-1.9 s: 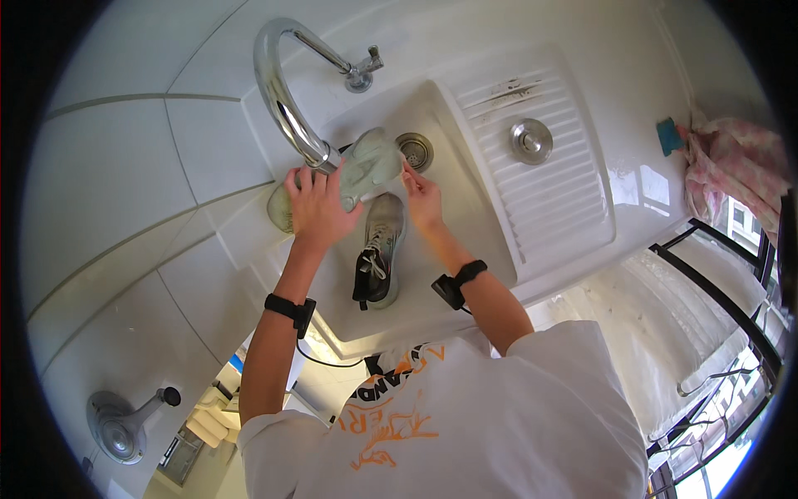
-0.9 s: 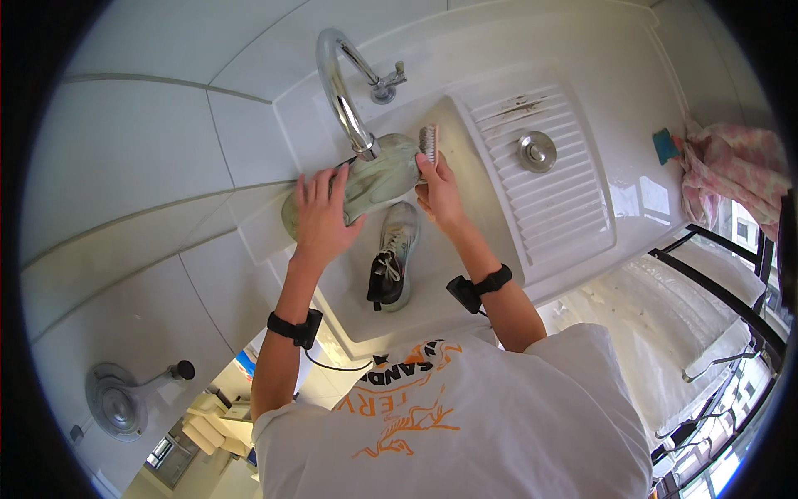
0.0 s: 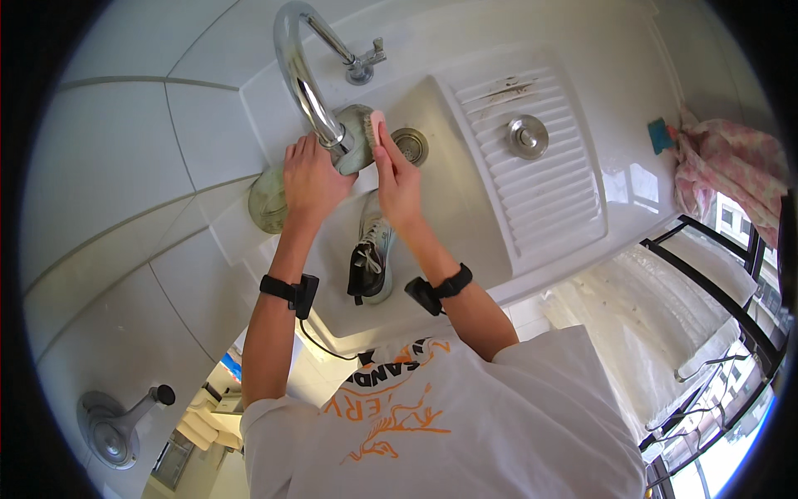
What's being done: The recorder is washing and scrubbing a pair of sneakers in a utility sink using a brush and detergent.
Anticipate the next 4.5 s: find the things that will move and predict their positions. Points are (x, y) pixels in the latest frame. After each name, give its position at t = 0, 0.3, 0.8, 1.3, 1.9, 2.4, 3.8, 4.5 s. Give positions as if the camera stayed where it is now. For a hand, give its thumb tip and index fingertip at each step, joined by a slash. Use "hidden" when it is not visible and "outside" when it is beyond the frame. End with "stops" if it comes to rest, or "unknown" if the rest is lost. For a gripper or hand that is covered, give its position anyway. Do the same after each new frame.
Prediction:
pink scrubbing brush: (378, 135) (371, 120) (379, 130) (376, 130) (386, 145) (358, 139) (363, 105) (386, 21)
left hand: (349, 164)/(333, 139) (350, 161)/(334, 139) (351, 164)/(331, 116) (350, 166)/(332, 116) (351, 165)/(333, 115) (352, 163)/(329, 114) (351, 171)/(336, 122) (352, 170)/(333, 129)
right hand: (378, 152)/(383, 125) (375, 131)/(381, 112) (377, 146)/(382, 124) (377, 140)/(382, 119) (386, 159)/(389, 138) (358, 162)/(361, 137) (366, 115)/(368, 105) (378, 40)/(398, 27)

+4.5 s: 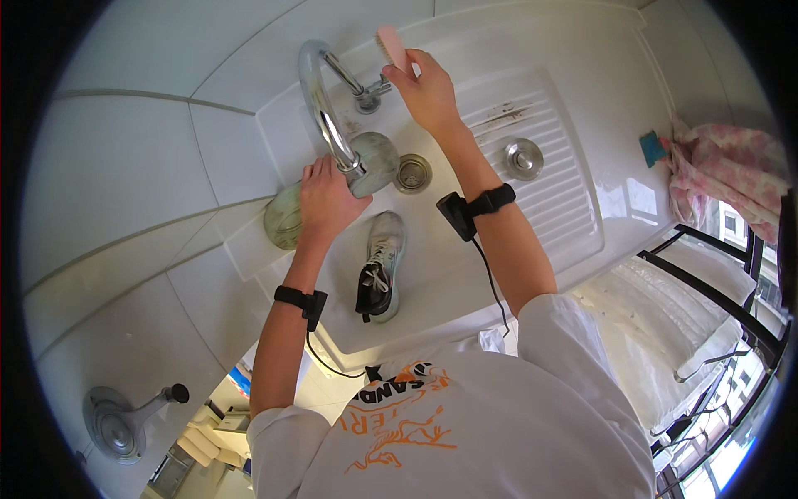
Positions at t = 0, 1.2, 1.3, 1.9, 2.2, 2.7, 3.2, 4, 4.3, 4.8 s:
sneaker with pale green sole: (332, 190) (332, 188) (333, 187) (333, 189) (331, 189) (330, 191) (333, 189) (350, 202) (373, 229) (393, 228)
pink scrubbing brush: (394, 52) (408, 215) (409, 216) (409, 211) (405, 202) (402, 195) (397, 197) (446, 212) (450, 216) (459, 204)
left hand: (362, 192)/(345, 153) (364, 185)/(348, 139) (364, 185)/(347, 139) (367, 188)/(347, 139) (366, 188)/(347, 140) (367, 189)/(346, 141) (376, 191)/(347, 140) (384, 210)/(370, 157) (410, 235)/(392, 187) (422, 236)/(385, 190)
right hand: (387, 71)/(404, 58) (404, 206)/(391, 200) (403, 207)/(391, 201) (405, 218)/(391, 203) (405, 212)/(392, 199) (404, 210)/(392, 192) (399, 212)/(391, 186) (442, 211)/(439, 197) (448, 211)/(444, 198) (449, 199)/(445, 196)

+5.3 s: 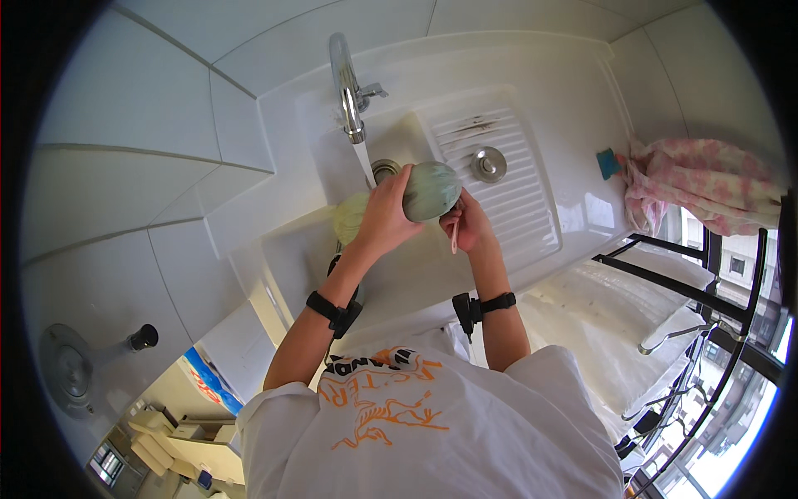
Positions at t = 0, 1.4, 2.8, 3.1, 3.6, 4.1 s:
sneaker with pale green sole: (405, 202) (418, 200) (348, 193) (341, 196) (344, 191) (347, 194)
pink scrubbing brush: (455, 231) (469, 237) (380, 198) (365, 189) (332, 196) (368, 195)
left hand: (418, 218)/(407, 163) (349, 203)/(355, 199) (319, 202)/(305, 192) (318, 203)/(303, 192) (319, 205)/(301, 194) (330, 205)/(311, 194)
right hand: (456, 185)/(449, 190) (478, 195)/(475, 194) (381, 214)/(385, 186) (366, 209)/(362, 185) (351, 212)/(344, 190) (365, 210)/(360, 190)

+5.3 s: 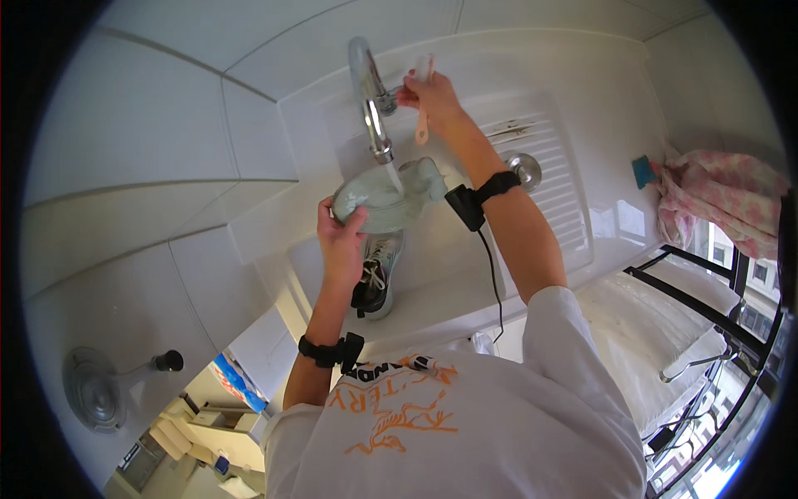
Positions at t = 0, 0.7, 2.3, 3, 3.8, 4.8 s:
sneaker with pale green sole: (388, 198) (352, 192) (365, 184) (370, 190) stops
pink scrubbing brush: (424, 97) (380, 211) (358, 194) (388, 195) (378, 193) (433, 194)
left hand: (363, 208)/(346, 197) (325, 209)/(302, 190) (366, 211)/(351, 172) (372, 214)/(352, 169) (374, 216)/(351, 168) (371, 220)/(350, 173)
right hand: (407, 77)/(408, 74) (368, 222)/(380, 192) (361, 210)/(360, 186) (384, 204)/(386, 185) (384, 211)/(383, 191) (429, 196)/(440, 184)

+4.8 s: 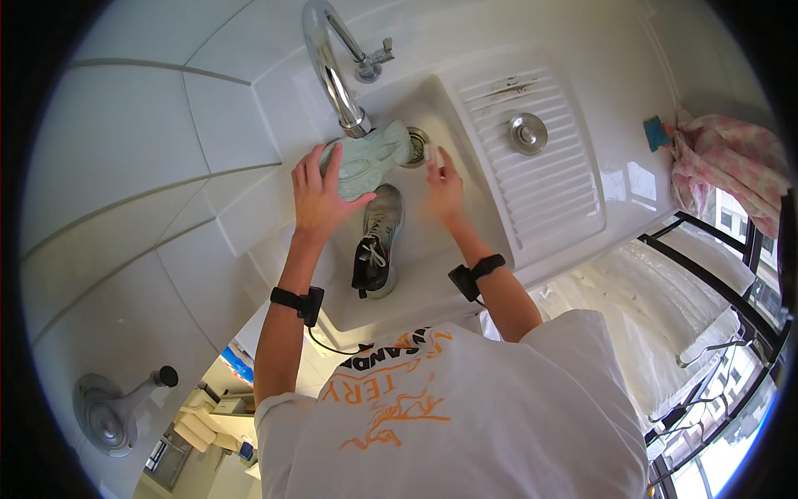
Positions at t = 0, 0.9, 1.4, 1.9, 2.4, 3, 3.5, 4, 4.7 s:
sneaker with pale green sole: (363, 160) (351, 151) (350, 158) (352, 158) (347, 161) (354, 158) (354, 158) (361, 155) (380, 173)
pink scrubbing brush: (434, 160) (431, 133) (366, 155) (402, 148) (386, 154) (440, 150) (423, 122) (429, 159) (459, 136)
left hand: (367, 193)/(339, 145) (359, 184)/(329, 137) (360, 181)/(338, 141) (359, 180)/(341, 143) (357, 181)/(342, 136) (359, 182)/(340, 144) (362, 180)/(348, 135) (356, 182)/(345, 135) (360, 202)/(340, 164)
right hand: (430, 163)/(441, 149) (408, 137)/(420, 118) (374, 172)/(375, 142) (394, 163)/(400, 137) (386, 171)/(389, 144) (434, 156)/(442, 137) (422, 126)/(428, 117) (429, 162)/(434, 151) (448, 144)/(466, 115)

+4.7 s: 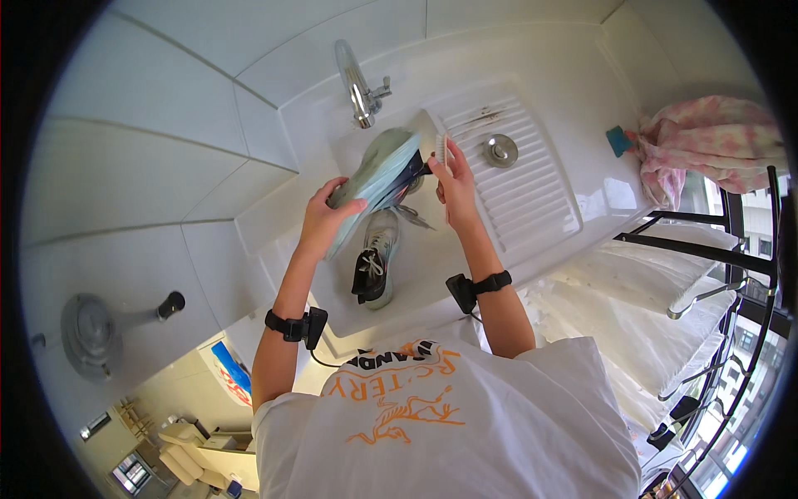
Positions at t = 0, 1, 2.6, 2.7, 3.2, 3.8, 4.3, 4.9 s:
sneaker with pale green sole: (378, 182) (354, 189) (354, 193) (353, 193) (355, 192) (352, 191) (355, 188) (384, 220)
pink scrubbing brush: (441, 153) (401, 180) (392, 152) (385, 155) (395, 146) (393, 152) (406, 162) (412, 187)
left hand: (361, 202)/(345, 176) (352, 211)/(333, 174) (337, 203)/(332, 189) (338, 203)/(333, 189) (337, 203)/(332, 186) (339, 202)/(336, 188) (339, 201)/(336, 182) (351, 211)/(372, 195)
right hand: (432, 158)/(447, 138) (375, 171)/(377, 167) (395, 165)/(396, 149) (391, 167)/(391, 151) (393, 152)/(393, 137) (399, 161)/(401, 152) (410, 167)/(411, 154) (417, 199)/(401, 174)

